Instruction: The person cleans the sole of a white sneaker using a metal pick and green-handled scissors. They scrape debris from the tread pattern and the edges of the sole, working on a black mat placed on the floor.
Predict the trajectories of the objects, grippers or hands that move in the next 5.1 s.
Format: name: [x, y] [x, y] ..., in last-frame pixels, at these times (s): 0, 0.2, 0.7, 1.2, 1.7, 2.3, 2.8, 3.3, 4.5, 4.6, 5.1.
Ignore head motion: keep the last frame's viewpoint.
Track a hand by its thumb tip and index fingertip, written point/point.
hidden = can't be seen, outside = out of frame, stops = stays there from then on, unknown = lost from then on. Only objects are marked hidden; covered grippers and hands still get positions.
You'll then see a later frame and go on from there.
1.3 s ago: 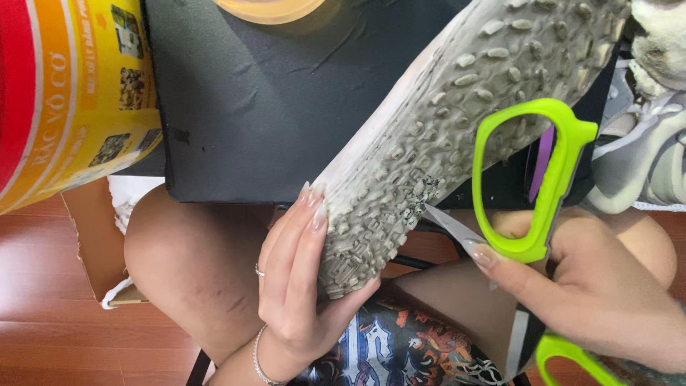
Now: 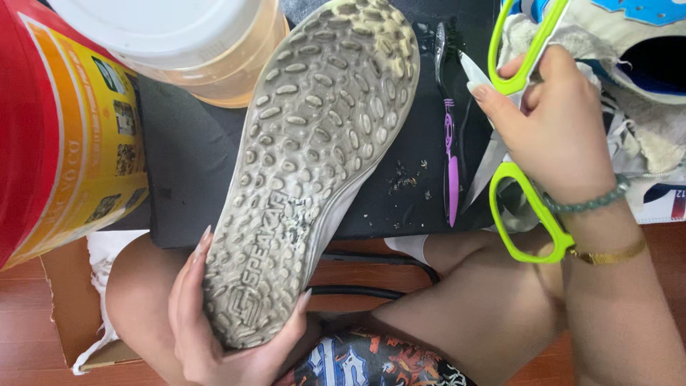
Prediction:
white sneaker with dirty studded sole: [309, 172] [308, 174] [285, 186] [278, 187] [277, 170] [344, 146] [354, 163] [342, 138] [360, 179] [331, 188] [284, 195]
green-handled scissors: [510, 129] [512, 124] [494, 125] [490, 129] [474, 139] [503, 218] stops
left hand: [303, 298]/[197, 252] [295, 309]/[184, 261] [249, 316]/[131, 267] [237, 324]/[122, 264] [233, 321]/[122, 255] [287, 332]/[134, 244] [288, 302]/[143, 235] [290, 310]/[137, 241] [312, 328]/[180, 245] [290, 345]/[155, 260] [219, 385]/[100, 273]
right hand: [481, 94]/[515, 77] [484, 90]/[532, 79] [494, 93]/[516, 93] [482, 197]/[511, 148] [455, 209]/[493, 172] outside/[627, 51] [620, 71]/[540, 151] [663, 51]/outside [523, 164]/[428, 85] [621, 115]/[498, 38] outside

